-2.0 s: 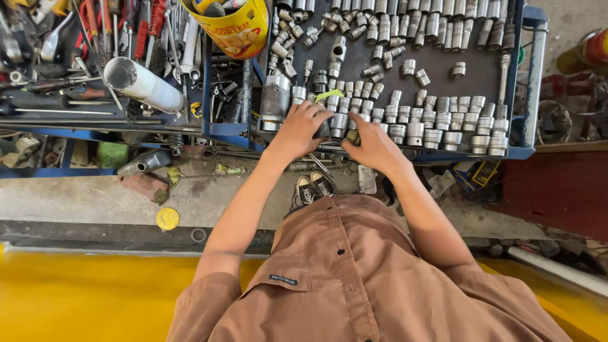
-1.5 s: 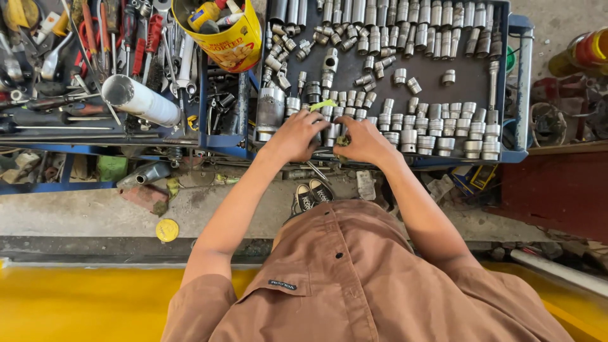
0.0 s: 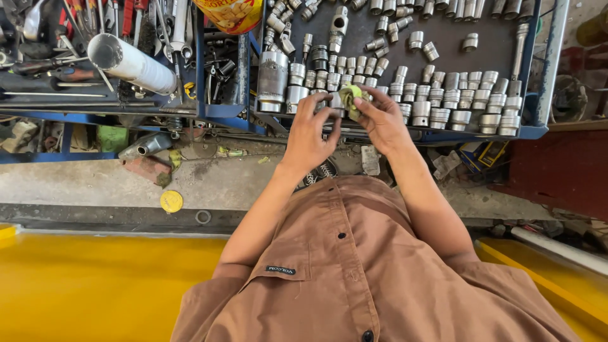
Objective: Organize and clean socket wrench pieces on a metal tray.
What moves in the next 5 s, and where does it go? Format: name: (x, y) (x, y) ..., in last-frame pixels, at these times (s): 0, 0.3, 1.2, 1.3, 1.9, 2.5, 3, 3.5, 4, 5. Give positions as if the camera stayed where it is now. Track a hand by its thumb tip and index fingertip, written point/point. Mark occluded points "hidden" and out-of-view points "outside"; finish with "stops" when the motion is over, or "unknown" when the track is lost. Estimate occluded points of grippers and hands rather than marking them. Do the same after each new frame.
yellow-green cleaning rag: (352, 99) (376, 91) (370, 92) (367, 91) (324, 132) (323, 135) (311, 139) (339, 96) (301, 134) (294, 119)
medium chrome socket: (336, 103) (342, 102) (351, 90) (352, 97) (286, 160) (252, 189) (250, 195) (247, 160) (253, 162) (228, 193)
left hand: (337, 123)/(334, 114) (340, 116)/(336, 92) (343, 102)/(339, 92) (342, 98)/(336, 94) (305, 105)/(317, 118) (301, 110)/(314, 123) (293, 115)/(307, 127) (266, 105)/(279, 108) (271, 107)/(296, 115) (269, 98)/(273, 105)
right hand: (360, 101)/(360, 88) (375, 101)/(378, 85) (371, 102)/(376, 88) (368, 100)/(371, 86) (335, 137)/(327, 126) (332, 138)/(331, 129) (322, 141)/(315, 136) (351, 98)/(346, 81) (310, 141)/(305, 128) (302, 125)/(302, 114)

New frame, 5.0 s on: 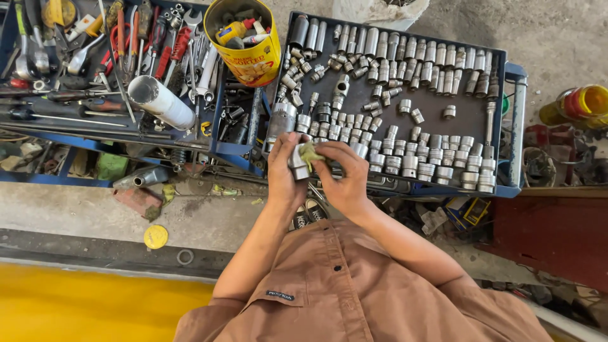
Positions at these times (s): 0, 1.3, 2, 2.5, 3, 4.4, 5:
yellow-green cleaning rag: (310, 153) (341, 165) (362, 152) (328, 147) (310, 152) (304, 149) (295, 149)
medium chrome socket: (299, 161) (323, 139) (343, 158) (312, 161) (301, 148) (296, 149) (289, 159)
left hand: (289, 136)/(292, 141) (334, 151)/(321, 129) (340, 162)/(344, 138) (310, 136)/(320, 141) (288, 127)/(306, 133) (301, 158)/(295, 124) (306, 158)/(298, 129)
right hand: (315, 159)/(317, 149) (343, 169)/(344, 162) (362, 158)/(366, 151) (328, 153)/(329, 146) (316, 158)/(313, 147) (306, 159)/(307, 148) (301, 164)/(300, 155)

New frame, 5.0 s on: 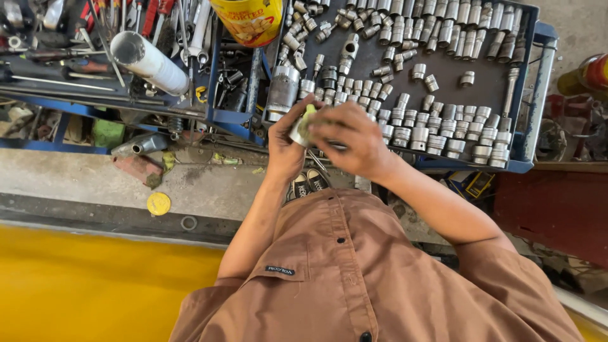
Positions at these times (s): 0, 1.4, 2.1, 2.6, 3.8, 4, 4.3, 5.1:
yellow-green cleaning rag: (308, 123) (296, 121) (327, 133) (350, 139) (408, 132) (404, 134) (406, 137) (377, 140)
medium chrome socket: (300, 132) (289, 132) (321, 157) (335, 131) hidden hidden hidden (352, 120)
large chrome socket: (366, 120) (366, 120) (366, 120) (366, 120) (366, 120) (371, 119) (368, 119) (355, 138)
left hand: (319, 131)/(310, 98) (302, 124)/(291, 110) (328, 146)/(312, 122) (335, 145)/(340, 115) (357, 135)/(363, 103) (360, 139)/(372, 106) (359, 136)/(369, 106) (330, 140)/(356, 122)
right hand: (315, 139)/(314, 130) (306, 152)/(302, 142) (334, 134)/(328, 132) (341, 130)/(343, 128) (420, 110)/(415, 114) (415, 111)/(412, 116) (418, 114)/(412, 119) (384, 116)/(380, 121)

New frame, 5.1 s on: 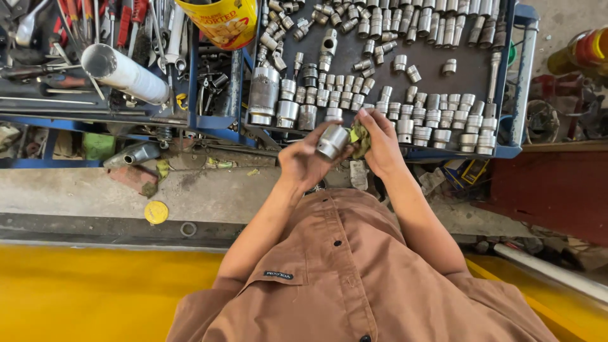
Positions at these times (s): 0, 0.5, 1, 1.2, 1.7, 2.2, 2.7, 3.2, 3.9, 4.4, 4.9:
yellow-green cleaning rag: (360, 138) (351, 143) (354, 146) (351, 142) (329, 130) (330, 127) (340, 138) (328, 124) (346, 107) (333, 115) (319, 125)
large chrome socket: (333, 142) (307, 137) (312, 142) (311, 151) (305, 141) (320, 141) (317, 147) (327, 146) (336, 137) (304, 136) (308, 139)
left hand: (310, 143)/(337, 122) (289, 155)/(306, 113) (318, 140)/(317, 110) (322, 152)/(318, 108) (313, 136)/(303, 124) (320, 140)/(324, 138) (322, 145)/(339, 143) (326, 150)/(339, 142) (325, 148)/(322, 121) (310, 131)/(307, 112) (311, 137)/(316, 120)
right hand: (365, 113)/(361, 118) (353, 118)/(350, 121) (355, 122)/(352, 126) (361, 119)/(354, 121) (319, 163)/(306, 152) (325, 161)/(316, 161) (339, 135)/(331, 126) (335, 113)/(325, 118) (344, 98)/(338, 106) (310, 150)/(303, 140) (322, 145)/(307, 138)

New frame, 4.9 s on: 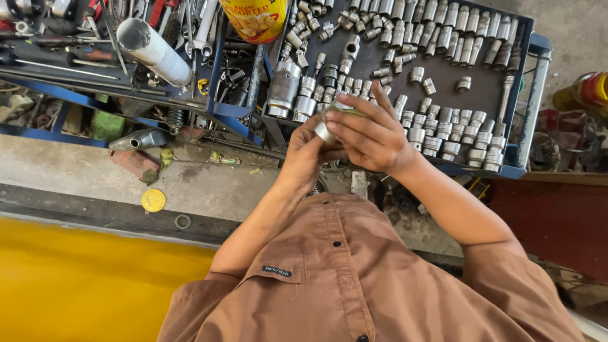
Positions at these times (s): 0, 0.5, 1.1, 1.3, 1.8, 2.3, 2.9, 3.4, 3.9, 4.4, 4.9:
yellow-green cleaning rag: (342, 110) (345, 105) (338, 89) (329, 95) (343, 92) (351, 96) (319, 127) (343, 116) (347, 112) (366, 105) (356, 101)
large chrome socket: (327, 127) (324, 116) (331, 119) (327, 124) (332, 125) (320, 125) (319, 120) (319, 127) (335, 143) (343, 136) (328, 123)
left hand: (329, 128)/(335, 112) (324, 121)/(347, 120) (325, 129)/(332, 116) (324, 132)/(330, 118) (326, 137)/(335, 120) (308, 135)/(310, 108) (314, 129)/(307, 110) (317, 130)/(327, 137) (333, 143)/(351, 151) (337, 148)/(336, 119) (316, 135)/(313, 111)
right hand: (342, 131)/(330, 121) (343, 106)/(331, 105) (347, 73)/(335, 77) (336, 79)/(326, 85) (354, 78)/(342, 83) (352, 88)/(346, 84) (321, 146)/(308, 140) (332, 111)/(323, 109) (360, 104)/(346, 101) (376, 94)/(365, 92) (355, 90)/(350, 88)

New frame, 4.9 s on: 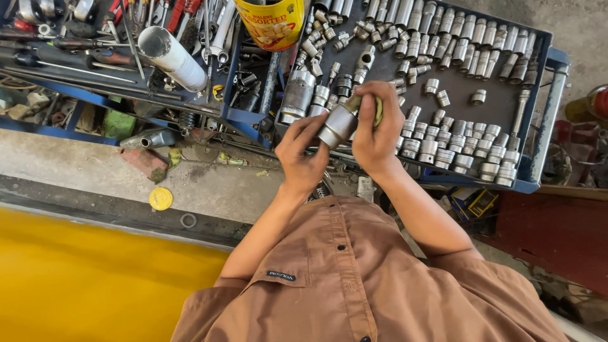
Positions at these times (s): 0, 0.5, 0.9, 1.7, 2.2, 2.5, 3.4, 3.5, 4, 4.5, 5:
yellow-green cleaning rag: (367, 105) (347, 139) (344, 139) (352, 150) (361, 164) (342, 161) (355, 146) (372, 146) (349, 147) (327, 151) hidden
large chrome socket: (337, 126) (326, 136) (325, 135) (318, 162) (304, 163) (311, 163) (326, 154) (338, 151) (325, 150) (310, 150) (300, 145)
left hand: (325, 138)/(324, 114) (326, 134)/(327, 121) (327, 137)/(332, 139) (318, 168)/(324, 159) (301, 158)/(312, 163) (318, 164)/(331, 161) (315, 161)/(327, 140) (314, 159)/(326, 135) (313, 128)/(326, 141) (302, 127)/(317, 143) (299, 122)/(306, 142)
right hand: (367, 95)/(362, 92) (333, 126)/(335, 120) (331, 133)/(326, 128) (328, 152)/(329, 142) (338, 172)/(337, 159) (338, 171)/(328, 158) (348, 147)/(328, 130) (354, 147)/(341, 129) (349, 150)/(329, 129) (338, 155)/(315, 145) (330, 151)/(312, 138)

